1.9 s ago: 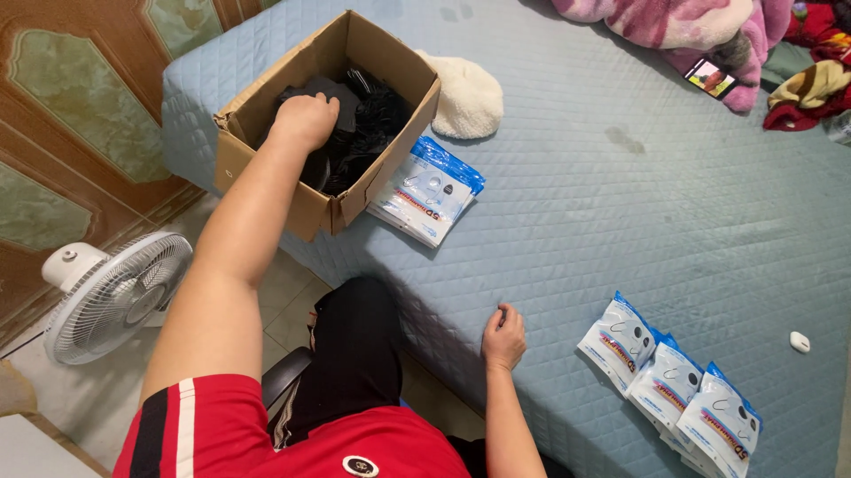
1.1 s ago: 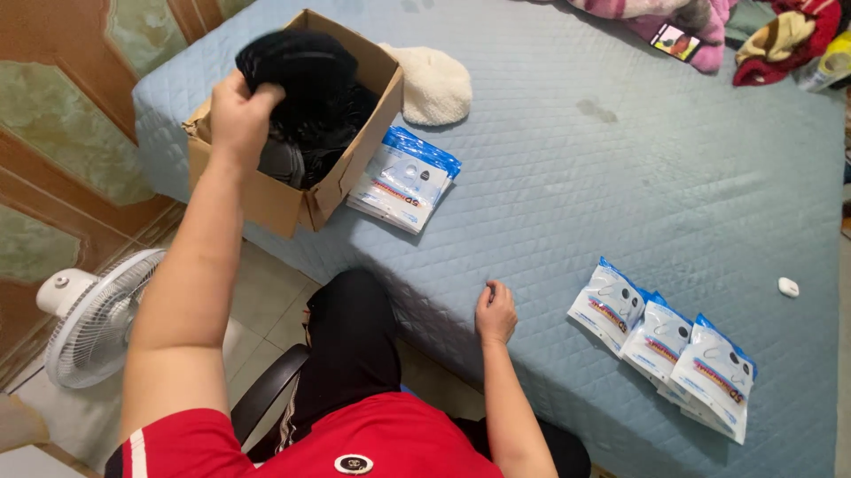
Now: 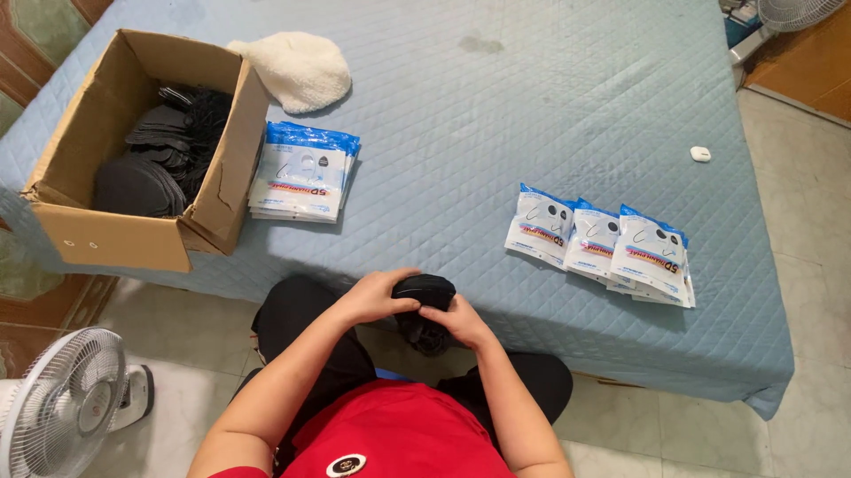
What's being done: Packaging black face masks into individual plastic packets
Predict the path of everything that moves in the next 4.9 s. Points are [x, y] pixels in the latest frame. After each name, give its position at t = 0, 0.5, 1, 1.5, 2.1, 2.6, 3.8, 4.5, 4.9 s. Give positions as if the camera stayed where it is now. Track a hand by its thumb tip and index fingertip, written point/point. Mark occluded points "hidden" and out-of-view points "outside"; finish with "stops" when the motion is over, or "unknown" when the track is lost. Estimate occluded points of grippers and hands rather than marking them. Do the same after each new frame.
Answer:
stack of black face masks: [424, 299] [418, 267] [459, 293] [471, 279] [467, 290] [477, 286] [480, 264] stops
black face mask: hidden hidden hidden hidden hidden [461, 267] [415, 241] stops
left hand: [417, 303]/[420, 270] [408, 273]/[407, 257] [448, 316]/[461, 302] [440, 281]/[435, 250] [445, 283]/[447, 272] [433, 255]/[432, 251] [389, 242]/[383, 236] [452, 265]/[448, 248] [444, 262]/[445, 256]
right hand: [414, 312]/[416, 297] [449, 301]/[446, 293] [484, 280]/[452, 293] [491, 275]/[468, 276] [479, 284]/[456, 283] [489, 281]/[474, 276] [489, 270]/[481, 257] stops

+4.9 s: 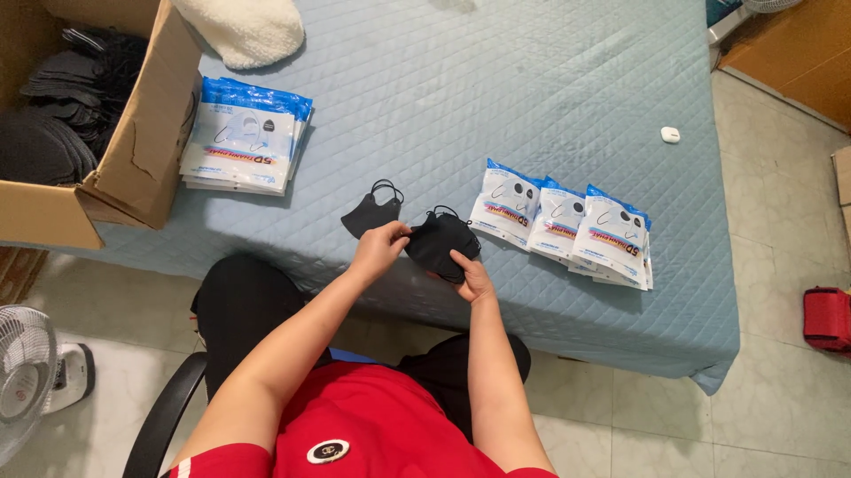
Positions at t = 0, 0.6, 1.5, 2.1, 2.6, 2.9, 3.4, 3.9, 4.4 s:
black face mask: [436, 240] [375, 220] [375, 221] [378, 221] [386, 220] [386, 220] [386, 220] [386, 220] hidden
black face mask: hidden hidden hidden hidden hidden hidden [437, 241] [404, 199] [382, 222]
left hand: [405, 240]/[407, 234] [351, 220]/[353, 209] [353, 224]/[350, 214] [359, 232]/[348, 224] [371, 248]/[372, 226] [394, 228]/[389, 210] [411, 242]/[410, 231] [375, 206]/[372, 199] [356, 226]/[358, 213]

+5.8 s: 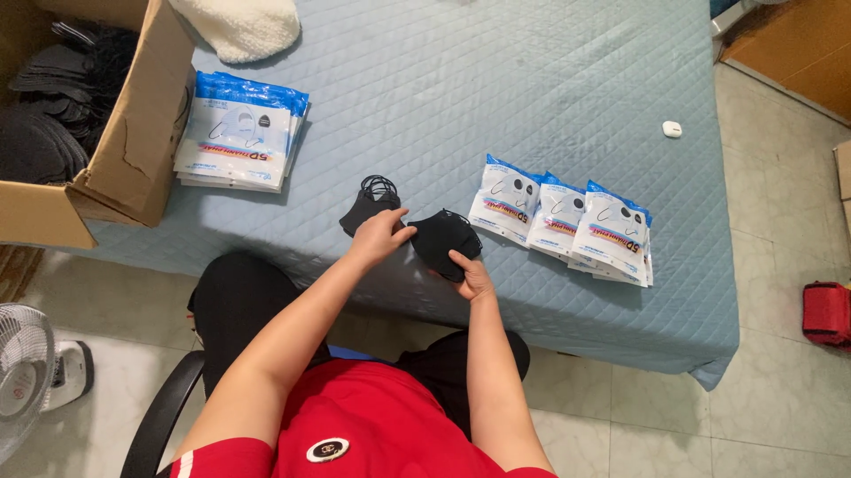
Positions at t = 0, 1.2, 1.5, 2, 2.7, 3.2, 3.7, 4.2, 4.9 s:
black face mask: hidden hidden hidden hidden hidden [438, 237] [390, 195] [374, 218] [372, 220]
left hand: [413, 229]/[407, 211] [351, 216]/[350, 206] [351, 219]/[352, 207] [351, 218]/[352, 208] [421, 240]/[416, 218] [414, 232]/[412, 228] [363, 200]/[361, 193] [349, 218]/[349, 207] [351, 221]/[351, 209]

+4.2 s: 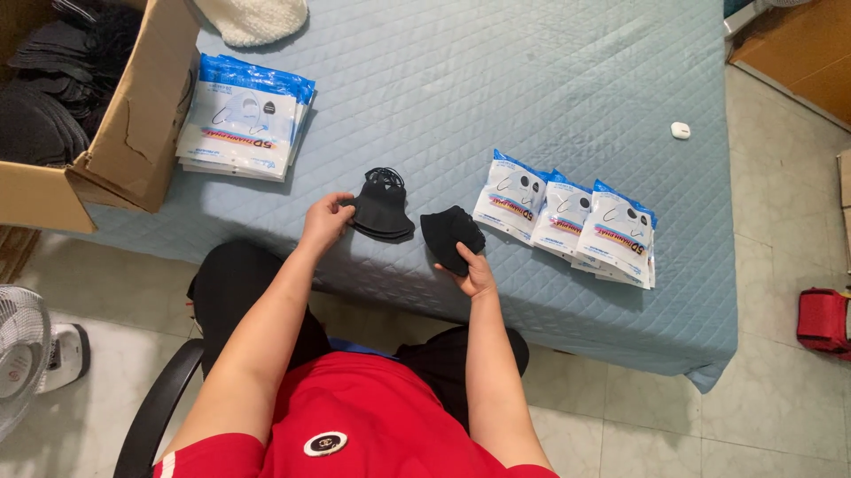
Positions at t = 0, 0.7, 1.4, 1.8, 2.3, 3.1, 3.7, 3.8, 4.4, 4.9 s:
black face mask: hidden hidden hidden hidden [444, 233] [378, 209] [378, 210] [378, 210] [370, 203] [370, 203]
left hand: [352, 209]/[352, 197] [354, 211]/[355, 200] [362, 206]/[364, 194] [424, 226]/[419, 202] [420, 228]/[418, 222] [356, 208]/[358, 197] [354, 209]/[356, 197] [354, 210]/[356, 198] [353, 209]/[352, 196] [416, 222]/[412, 202]

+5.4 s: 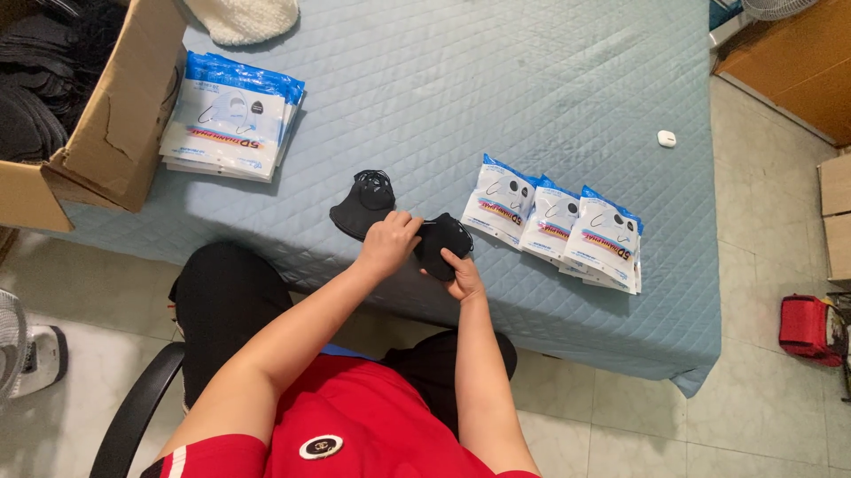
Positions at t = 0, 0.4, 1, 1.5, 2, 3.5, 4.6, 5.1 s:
black face mask: hidden [428, 240] [371, 205] stops
left hand: [417, 240]/[417, 224] [404, 228]/[404, 221] [347, 202]/[345, 194] [339, 208]/[341, 199] [337, 204]/[340, 198] stops

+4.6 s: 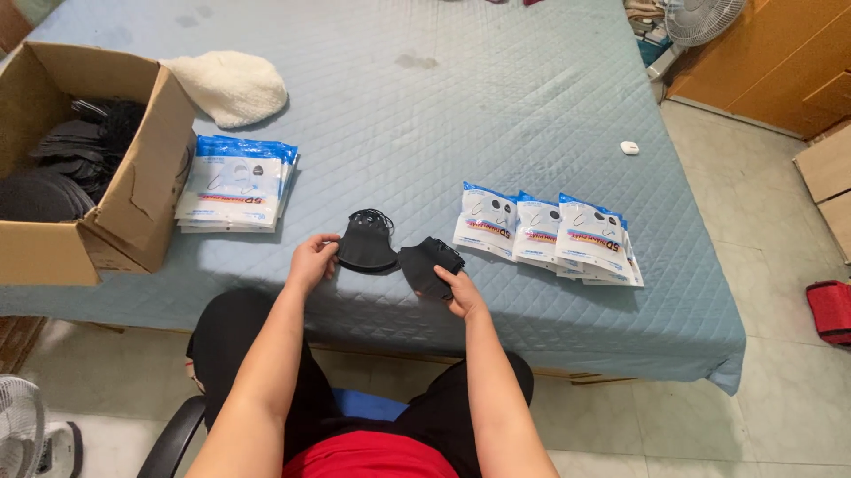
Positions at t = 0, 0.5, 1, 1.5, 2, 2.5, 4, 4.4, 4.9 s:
left hand: [336, 244]/[339, 238] [335, 246]/[339, 240] [335, 248]/[338, 240] [334, 247]/[339, 238] [334, 246]/[339, 239] [334, 247]/[339, 240] [333, 248]/[338, 240] [332, 248]/[337, 240] [371, 239]/[371, 231]

